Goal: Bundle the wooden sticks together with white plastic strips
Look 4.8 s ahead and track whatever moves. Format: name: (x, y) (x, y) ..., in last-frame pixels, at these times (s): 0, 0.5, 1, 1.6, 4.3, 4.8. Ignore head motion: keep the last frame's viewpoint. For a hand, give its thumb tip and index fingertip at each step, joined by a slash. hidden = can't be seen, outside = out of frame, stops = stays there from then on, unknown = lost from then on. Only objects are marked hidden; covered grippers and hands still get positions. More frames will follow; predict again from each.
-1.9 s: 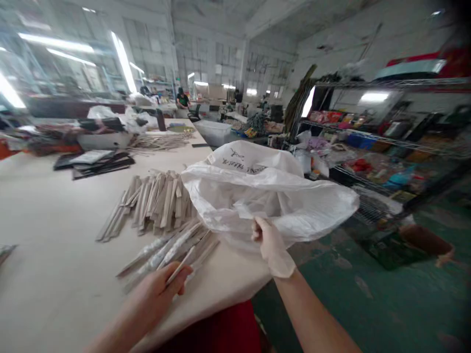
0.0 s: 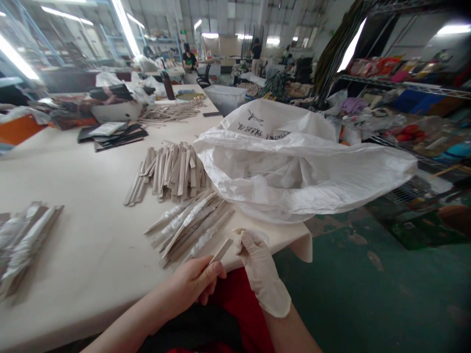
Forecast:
flat wooden stick: (218, 256) (203, 274) (204, 261) (191, 252) hidden hidden
left hand: (222, 262)/(223, 281) (221, 266)/(217, 289) (193, 265)/(190, 276) (186, 244)/(183, 256) (174, 205)/(180, 196) (269, 184)/(264, 193)
right hand: (243, 233)/(238, 233) (228, 248)/(225, 250) (223, 245)/(210, 250) (216, 246)/(205, 252) (208, 221)/(200, 224) unknown

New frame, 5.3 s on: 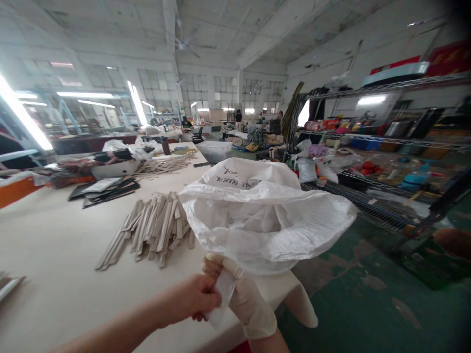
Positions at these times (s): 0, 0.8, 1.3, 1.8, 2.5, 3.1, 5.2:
bunch of white plastic strips: (222, 294) (250, 267) (227, 273) (232, 276) (239, 348) (232, 320) hidden
left hand: (221, 299)/(215, 308) (234, 221)/(231, 219) (223, 237)/(222, 243) (225, 280)/(223, 276) unknown
right hand: (224, 258)/(218, 259) (257, 253)/(252, 250) (239, 238)/(231, 241) (228, 253)/(227, 252) (246, 320)/(236, 333) (231, 297)/(225, 286) unknown

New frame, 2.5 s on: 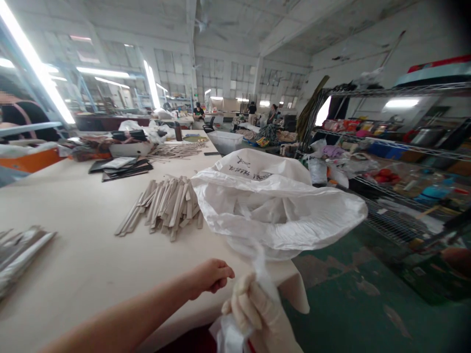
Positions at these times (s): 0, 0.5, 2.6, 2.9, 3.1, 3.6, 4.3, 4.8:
bunch of white plastic strips: (247, 304) (237, 288) hidden hidden hidden (218, 277) (210, 286) (207, 292)
handful of flat wooden sticks: hidden hidden hidden hidden (152, 193) (133, 256) (138, 322) (127, 324)
right hand: (254, 284)/(244, 293) (237, 270)/(232, 260) unknown

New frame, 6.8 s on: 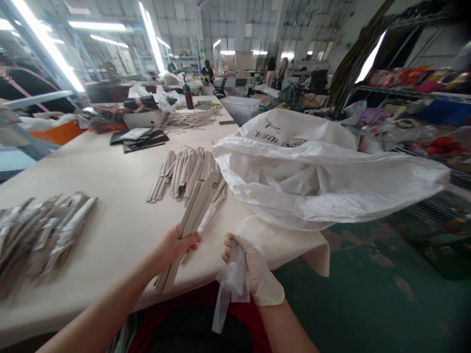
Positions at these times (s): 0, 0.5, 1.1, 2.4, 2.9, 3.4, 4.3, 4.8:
bunch of white plastic strips: (234, 272) (217, 294) (224, 272) (238, 266) (218, 280) (213, 288) (225, 266) (219, 277)
handful of flat wooden sticks: (187, 231) (214, 224) (206, 237) (177, 271) (182, 260) (182, 258) (205, 244) (199, 240)
left hand: (200, 236)/(197, 236) (225, 235)/(220, 232) (219, 248)/(213, 245) (191, 278)/(184, 290) (199, 263)/(191, 272) (198, 262)/(191, 271) (216, 254)/(209, 253) (214, 248)/(210, 242)
right hand: (233, 236)/(230, 236) (207, 276)/(203, 273) (223, 245)/(221, 240) (236, 236)/(237, 240) (216, 250)/(216, 255) (223, 240)/(211, 250) (233, 233)/(223, 234) (204, 260)/(206, 260)

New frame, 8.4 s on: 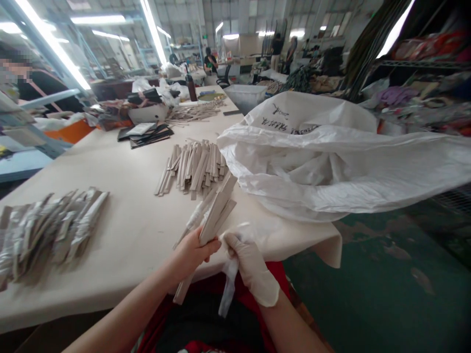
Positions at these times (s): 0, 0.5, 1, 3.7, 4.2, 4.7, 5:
bunch of white plastic strips: (233, 263) (240, 258) (220, 277) (256, 255) (242, 266) (213, 278) (225, 261)
handful of flat wooden sticks: (208, 233) (196, 259) (190, 251) (195, 259) (195, 256) (186, 254) (180, 230)
left hand: (217, 242)/(212, 245) (211, 263)/(207, 276) (201, 249)/(195, 260) (212, 264)/(204, 272) (210, 255)/(209, 259) (197, 251)/(192, 261) (192, 225)/(190, 235)
right hand: (227, 233)/(229, 244) (240, 223)/(242, 235) (218, 239)/(221, 253) (253, 230)/(245, 229) (225, 240)/(223, 243) (220, 234)/(210, 241) (228, 232)/(221, 230)

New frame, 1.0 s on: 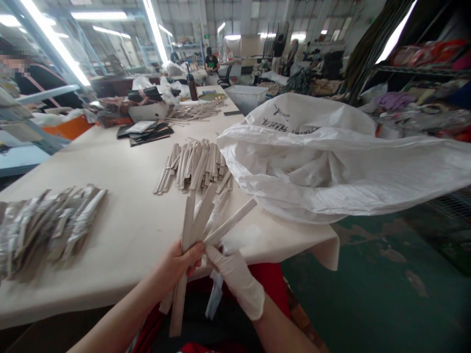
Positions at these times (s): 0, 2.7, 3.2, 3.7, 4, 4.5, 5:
bunch of white plastic strips: (219, 277) (254, 254) (240, 265) (212, 278) (224, 261) (228, 254) (244, 257)
handful of flat wooden sticks: (188, 250) (194, 258) (193, 256) (185, 253) (179, 228) (201, 244) (184, 263)
left hand: (200, 249)/(193, 260) (210, 263)/(202, 271) (209, 255)/(207, 259) (195, 250)/(190, 260) (191, 224)/(189, 235) (217, 249)/(214, 248) (196, 264)/(195, 277)
right hand: (217, 238)/(220, 252) (252, 230)/(244, 228) (224, 239)/(222, 242) (219, 233)/(209, 240) (227, 232)/(220, 230) (239, 224)/(229, 220) (247, 221)/(246, 233)

